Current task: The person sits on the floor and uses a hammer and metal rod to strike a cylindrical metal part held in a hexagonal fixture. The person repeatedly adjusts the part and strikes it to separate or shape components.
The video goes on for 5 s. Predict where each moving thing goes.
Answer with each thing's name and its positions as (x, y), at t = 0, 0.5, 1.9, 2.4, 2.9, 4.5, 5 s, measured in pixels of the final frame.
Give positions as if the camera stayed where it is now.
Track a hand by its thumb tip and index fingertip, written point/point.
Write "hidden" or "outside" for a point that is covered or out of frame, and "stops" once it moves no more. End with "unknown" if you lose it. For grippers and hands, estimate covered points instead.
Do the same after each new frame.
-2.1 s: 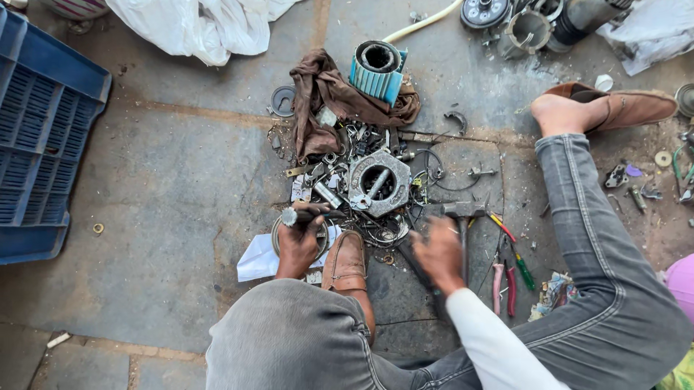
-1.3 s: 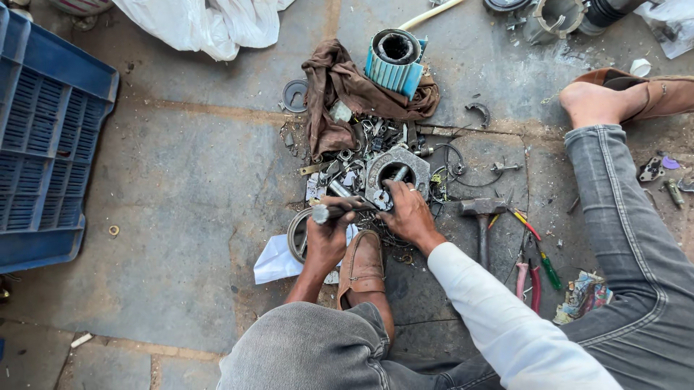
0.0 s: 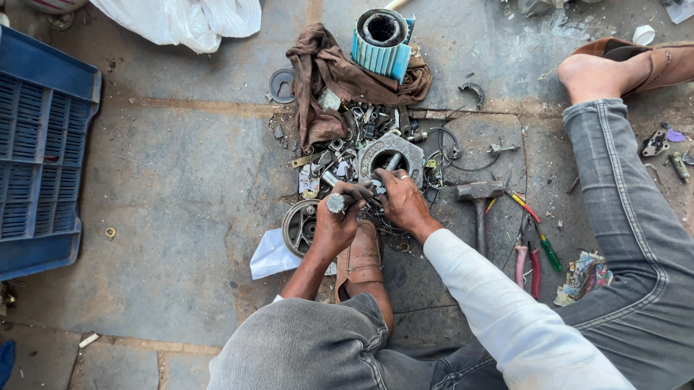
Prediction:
steel-handled hammer: (480, 221) (480, 221) (462, 212) (427, 233) (429, 222) hidden (441, 220)
dark metal chisel rod: (349, 198) (359, 195) (380, 197) (373, 207) (376, 192) (306, 245) (318, 204)
left hand: (364, 202)/(362, 197) (367, 202)/(368, 197) (384, 207)/(387, 188) (374, 198)/(378, 183) (378, 203)/(381, 186) (322, 232)/(311, 227) (338, 218)/(325, 203)
right hand: (383, 195)/(378, 169) (462, 228)/(494, 224) (475, 254)/(482, 228) (443, 254)/(450, 234) (446, 258)/(458, 241) unknown

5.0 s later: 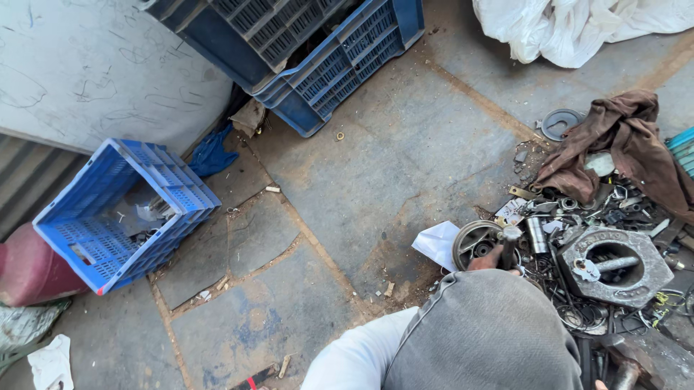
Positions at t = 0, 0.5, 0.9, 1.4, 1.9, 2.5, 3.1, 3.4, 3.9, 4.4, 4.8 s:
steel-handled hammer: (626, 376) outside outside outside outside outside outside outside outside outside outside
dark metal chisel rod: (507, 249) (480, 268) (469, 271) (470, 272) (514, 266) (514, 270) (507, 276) (509, 270) (544, 271) (593, 291) (607, 298)
small round silver metal part: (586, 270) (586, 270) (586, 270) (586, 270) (586, 270) (586, 270) (586, 270) (602, 289) (588, 294) hidden hidden
left hand: (517, 276)/(511, 253) (493, 272)/(489, 260) (479, 279)/(476, 269) (481, 282)/(477, 270) (528, 281)/(526, 268) (533, 285)/(530, 272) (523, 287)/(522, 275) (519, 286)/(518, 276) (560, 288)/(565, 276) (595, 300)/(611, 299) (598, 313)/(614, 309)
right hand: (552, 355)/(554, 369) outside outside outside outside (590, 341)/(622, 337) (596, 296)/(598, 295) (607, 302)/(601, 314) (596, 307)/(595, 322) (611, 384)/(612, 388) outside

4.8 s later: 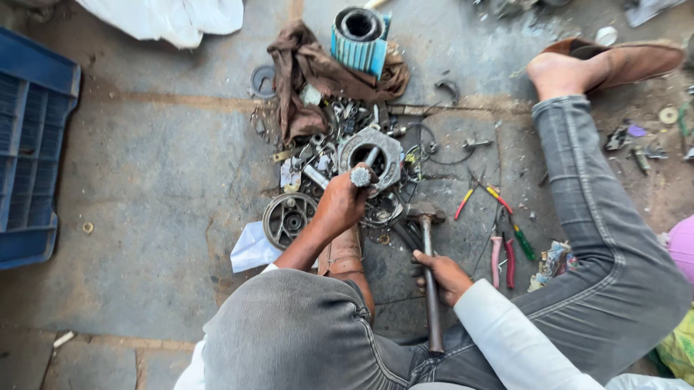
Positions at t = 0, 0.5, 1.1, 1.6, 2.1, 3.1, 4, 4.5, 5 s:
steel-handled hammer: (429, 266) (545, 214) (550, 268) (451, 245) (438, 223) (448, 265) (455, 271) stops
dark metal chisel rod: (363, 177) (373, 186) (374, 185) (361, 174) (370, 184) (312, 175) (357, 193) (375, 219) (372, 221)
left hand: (369, 191)/(371, 181) (370, 196)/(375, 184) (371, 194)/(374, 180) (363, 188)/(368, 176) (366, 203)/(374, 188) (321, 177)/(320, 170) (371, 212)/(361, 187) (385, 223)/(394, 200) (383, 217)/(380, 203)
right hand: (419, 255)/(418, 265) (533, 258)/(515, 234) (523, 277)/(518, 247) (480, 282)/(496, 240) (486, 265)/(473, 238) (438, 254)/(449, 263) (413, 246)/(439, 231) (399, 216)/(399, 218) (398, 212)/(401, 206)

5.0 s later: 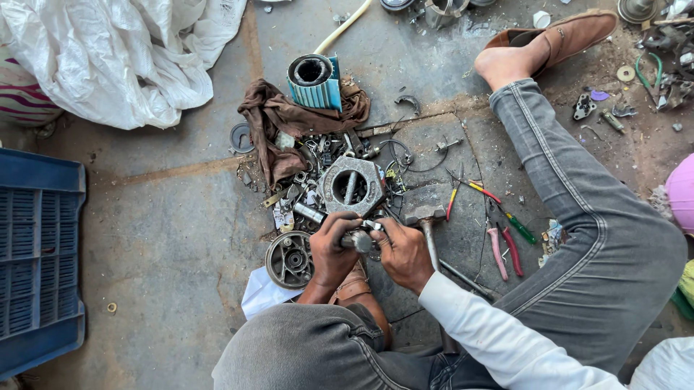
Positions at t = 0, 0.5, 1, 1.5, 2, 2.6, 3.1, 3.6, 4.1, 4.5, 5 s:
dark metal chisel rod: (354, 241) (329, 221) (336, 226) (337, 224) (347, 231) (333, 222) (325, 230) (320, 210) (338, 210) (337, 209) (345, 210)
small round silver metal part: (372, 225) (368, 213) (367, 213) (368, 214) (370, 220) (360, 218) (363, 210) stops
left hand: (364, 234)/(356, 222) (357, 225)/(356, 212) (356, 226)/(360, 223) (363, 230)/(362, 225) (363, 229)/(359, 233) (352, 225)/(356, 232) (331, 219)/(330, 214) (339, 208)/(333, 199) (351, 212)/(347, 203) (351, 209)/(344, 201) (355, 215)/(353, 209)
right hand: (374, 227)/(377, 221) (381, 210)/(375, 205) (377, 222)/(377, 210) (377, 220)/(373, 207) (381, 215)/(373, 223) (370, 227)/(367, 206) (374, 209)/(372, 216) (377, 207)/(374, 212) (372, 206)/(373, 212) (381, 215)/(387, 212) (421, 244)/(426, 249)

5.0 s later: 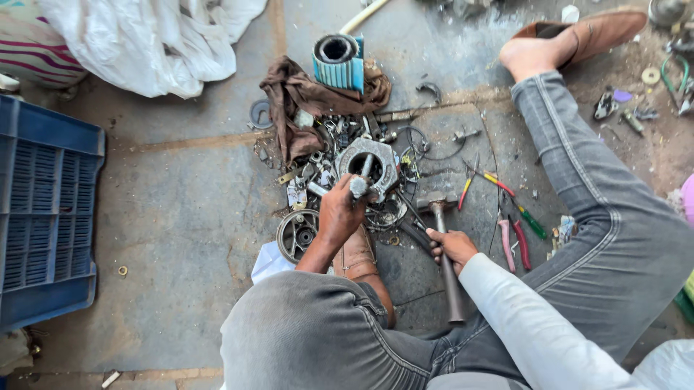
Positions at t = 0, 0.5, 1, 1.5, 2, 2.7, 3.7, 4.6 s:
steel-handled hammer: (446, 251) (515, 304) (452, 262) (332, 260) (408, 231) (442, 229) (435, 232) (435, 232)
dark metal chisel rod: (359, 188) (364, 192) (368, 195) (367, 187) (361, 203) (342, 218) (358, 244) (360, 240)
left hand: (368, 195)/(367, 188) (370, 200)/(365, 185) (370, 204)/(369, 192) (370, 207)/(368, 191) (357, 213)/(368, 202) (339, 230)/(337, 214) (369, 257)/(378, 249) (371, 253)/(378, 243)
right hand: (428, 233)/(432, 239) (577, 245)/(538, 210) (535, 235)/(525, 210) (465, 255)/(460, 232) (448, 224)/(458, 229) (432, 225)/(439, 233) (372, 190)/(371, 184) (385, 184)/(375, 180)

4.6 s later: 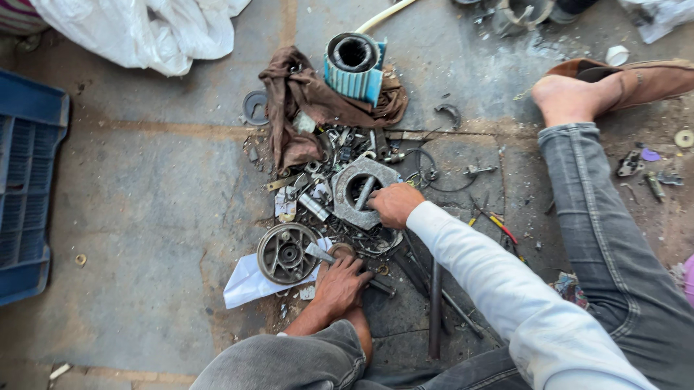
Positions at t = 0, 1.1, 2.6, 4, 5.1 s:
left hand: (361, 285)/(370, 274) (367, 285)/(372, 272) (370, 286)/(373, 270) (358, 213)/(343, 174) (365, 208)/(358, 180)

